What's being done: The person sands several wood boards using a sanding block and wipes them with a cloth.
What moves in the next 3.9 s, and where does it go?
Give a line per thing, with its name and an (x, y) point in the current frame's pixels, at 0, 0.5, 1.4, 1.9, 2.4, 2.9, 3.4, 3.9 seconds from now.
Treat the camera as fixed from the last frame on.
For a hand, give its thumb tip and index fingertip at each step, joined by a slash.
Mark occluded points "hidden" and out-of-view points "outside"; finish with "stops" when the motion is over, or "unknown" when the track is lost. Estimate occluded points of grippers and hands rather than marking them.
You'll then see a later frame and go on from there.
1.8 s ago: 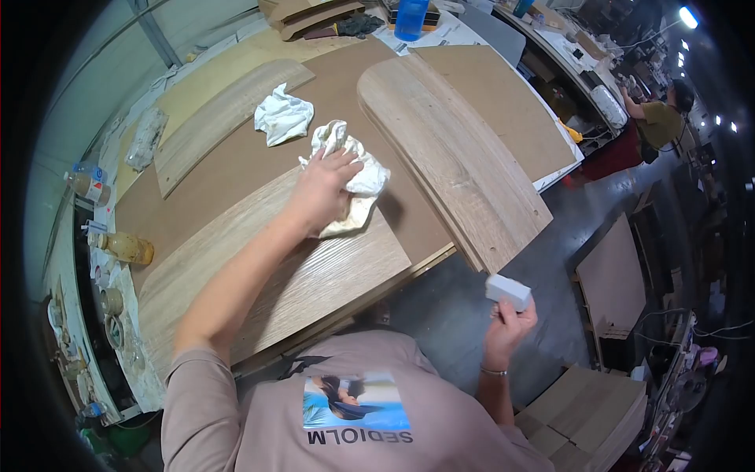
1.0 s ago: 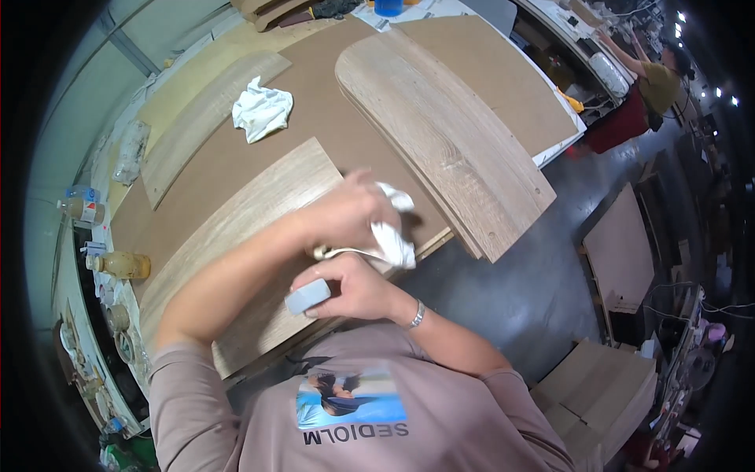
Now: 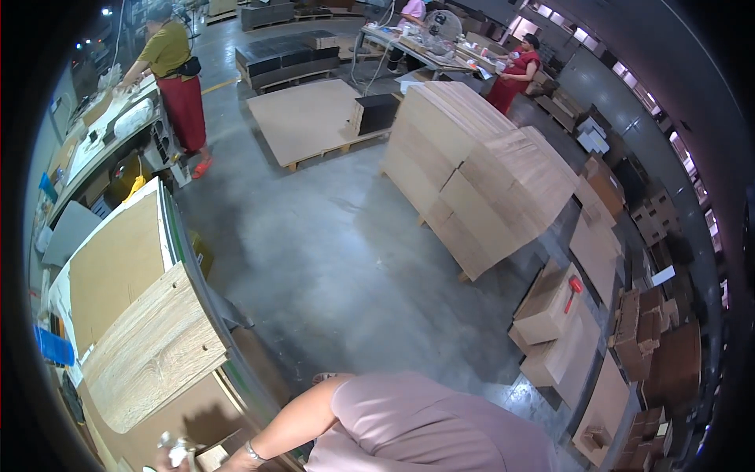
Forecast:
stained white cloth: (177, 451) outside outside outside outside (284, 415) outside outside
gray sanding block: outside outside (217, 471) (215, 471) (194, 455) (187, 347) (164, 404) (210, 414)
left hand: (186, 452)/(168, 439) outside outside outside outside (291, 407)/(286, 399) outside outside
right hand: outside outside outside/(211, 470) outside/(207, 469) (203, 459)/(187, 453) (186, 346)/(182, 346) (167, 407)/(157, 399) (218, 420)/(202, 415)

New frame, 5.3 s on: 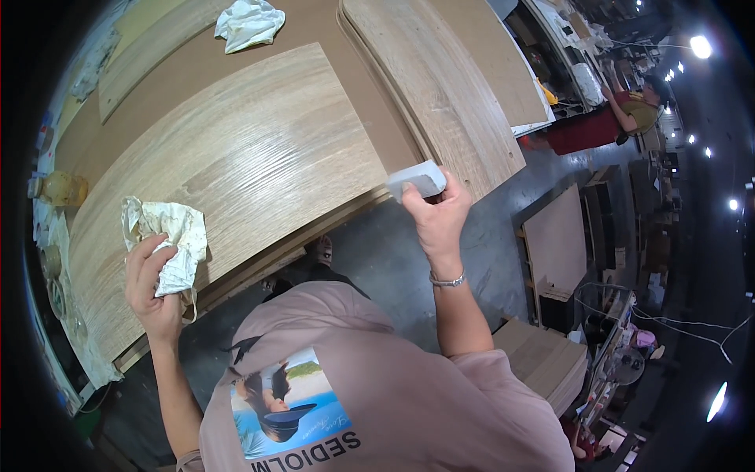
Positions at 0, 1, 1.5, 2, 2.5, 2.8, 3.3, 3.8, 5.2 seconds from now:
stained white cloth: (169, 242) (365, 199) (122, 384) (129, 371) (123, 316) (130, 312) (123, 306) (107, 338) (123, 421)
gray sanding block: (416, 181) (514, 186) (309, 152) (146, 350) (85, 273) (60, 264) (66, 207) (81, 224) (104, 415)
wood board with a rounded corner: (230, 175) (230, 175) (230, 175) (230, 175) (230, 175) (230, 175) (230, 175) (230, 175) (131, 198)
left hand: (172, 270)/(171, 252) (377, 244)/(391, 231) (108, 378)/(103, 375) (142, 373)/(118, 356) (143, 323)/(125, 309) (144, 317)/(128, 306) (141, 317)/(128, 308) (116, 333)/(87, 311) (115, 437)/(108, 432)
right hand: (405, 186)/(412, 174) (514, 190)/(522, 183) (302, 164)/(300, 134) (154, 343)/(126, 338) (89, 293)/(82, 265) (62, 277)/(64, 258) (69, 221)/(76, 207) (90, 233)/(80, 222) (123, 109)/(151, 85)

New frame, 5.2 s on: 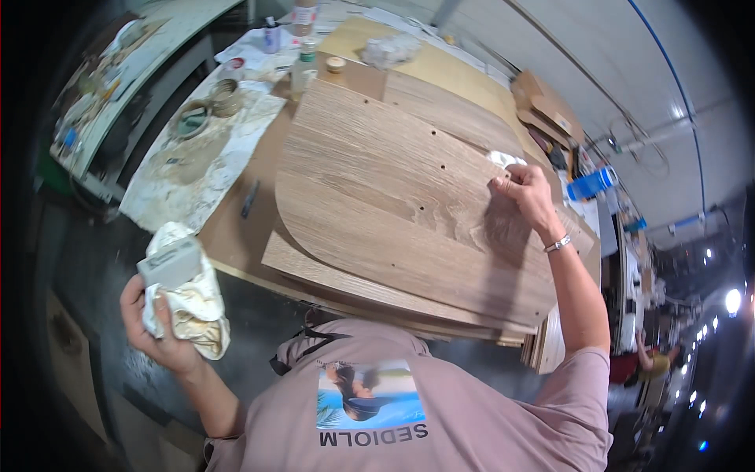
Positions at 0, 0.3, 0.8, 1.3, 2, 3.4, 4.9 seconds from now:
stained white cloth: (192, 301) (243, 299) (293, 240) (248, 271) (268, 215) (366, 159) (413, 180)
gray sanding block: (171, 264) (241, 263) (434, 233) (473, 254) (333, 152) (190, 161) (270, 164)
wood board with a rounded corner: (425, 212) (404, 244) stops
left hand: (156, 294)/(143, 274) (226, 286)/(208, 262) (298, 231)/(293, 200) (267, 250)/(263, 239) (281, 213)/(281, 195) (193, 167)/(187, 157) (263, 174)/(274, 154)
right hand: (493, 181)/(511, 192) (461, 193)/(467, 182) (433, 246)/(434, 221) (473, 258)/(477, 250) (318, 158)/(330, 151) (379, 182)/(368, 141) (383, 183)/(396, 173)

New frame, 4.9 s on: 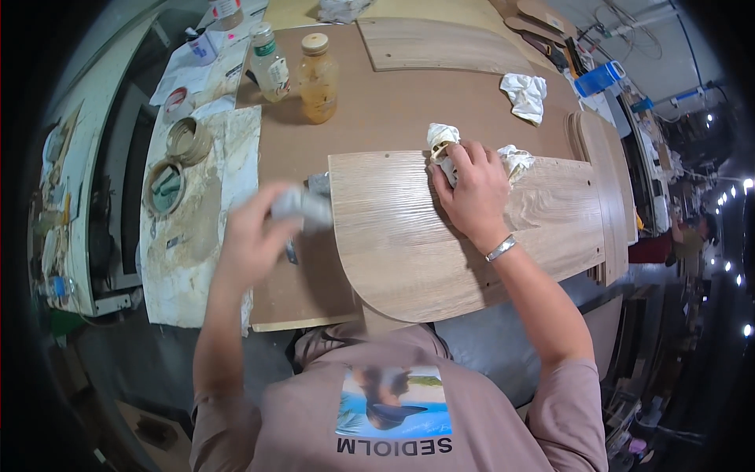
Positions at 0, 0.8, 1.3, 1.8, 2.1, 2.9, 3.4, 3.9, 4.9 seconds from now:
stained white cloth: (472, 157) (512, 163) (509, 159) (506, 158) (528, 159) (599, 173) (583, 292) (582, 287) (619, 272)
gray sanding block: (301, 209) (324, 316) (334, 327) (405, 343) (547, 301) (602, 262) (604, 238) (603, 243) (544, 150)
left hand: (300, 225)/(300, 194) (328, 328)/(316, 302) (361, 340)/(332, 330) (431, 340)/(412, 345) (549, 305)/(547, 304) (608, 269)/(612, 256) (603, 253)/(611, 239) (604, 245)/(610, 230) (555, 151)/(545, 140)
right hand: (439, 169)/(450, 154) (491, 182)/(495, 161) (487, 174)/(493, 155) (483, 170)/(489, 154) (523, 173)/(523, 156) (595, 192)/(593, 175) (577, 309)/(577, 278) (578, 308)/(578, 275) (620, 276)/(613, 255)

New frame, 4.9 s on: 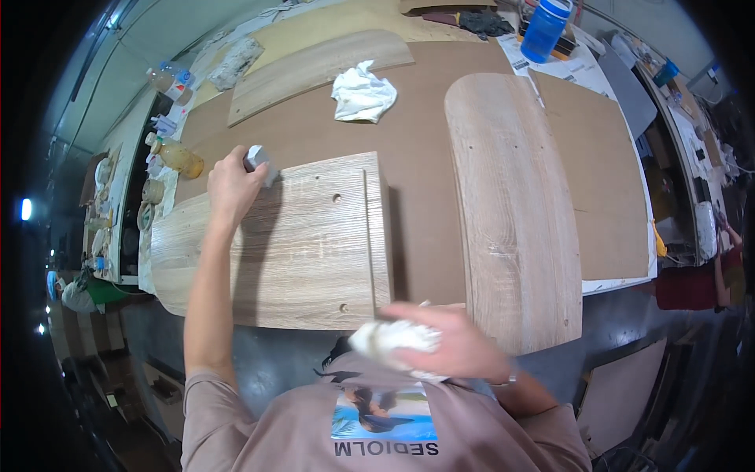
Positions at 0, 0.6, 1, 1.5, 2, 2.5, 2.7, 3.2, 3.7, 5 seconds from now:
stained white cloth: (395, 345) (293, 267) (259, 252) (158, 222) (146, 241) (149, 231) (165, 249) (152, 277) (147, 301) (244, 198)
gray sanding block: (260, 165) (159, 209) (148, 215) (164, 236) stops
left hand: (277, 159)/(267, 151) (164, 204)/(158, 203) (152, 216)/(148, 212) (174, 286)/(172, 284) (161, 288)/(147, 247) (158, 228)/(155, 216) (165, 246)/(160, 228) (161, 280)/(155, 267) (164, 306)/(154, 290) (199, 268)/(190, 246)
right hand: (396, 353)/(386, 311) (292, 282)/(290, 244) (254, 262)/(258, 238) (158, 235)/(153, 216) (145, 233)/(159, 208) (210, 258)/(199, 224) (211, 255)/(201, 221) (209, 254)/(197, 222) (208, 251)/(196, 222) (254, 224)/(243, 208)

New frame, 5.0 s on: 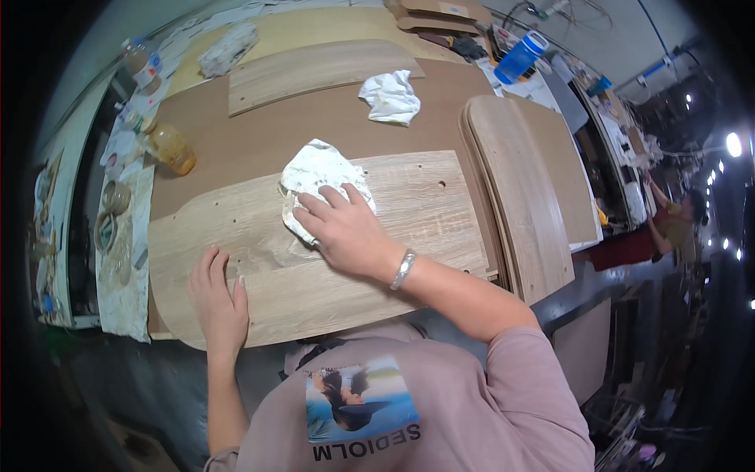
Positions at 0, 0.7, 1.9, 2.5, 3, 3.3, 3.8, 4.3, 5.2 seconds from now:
stained white cloth: (321, 186) (489, 157) (407, 282) (188, 321) (133, 304) (276, 366) (317, 360) (421, 340) (488, 237)
wood board with a rounded corner: (319, 250) (319, 250) (319, 250) (319, 250) (319, 250) (300, 230) (328, 259) (454, 249) (557, 202)
left hand: (239, 283)/(226, 254) (227, 282)/(216, 250) (376, 317)/(394, 289) (207, 340)/(200, 323) (142, 303)/(138, 292) (241, 336)/(257, 335) (300, 324)/(307, 331) (425, 299)/(428, 308) (501, 204)/(498, 201)
right hand: (334, 216)/(319, 198) (470, 186)/(467, 166) (437, 213)/(456, 185) (432, 219)/(446, 190) (430, 218)/(442, 189) (434, 231)/(450, 202) (452, 314)/(487, 292) (533, 333)/(530, 326) (566, 284)/(571, 282)

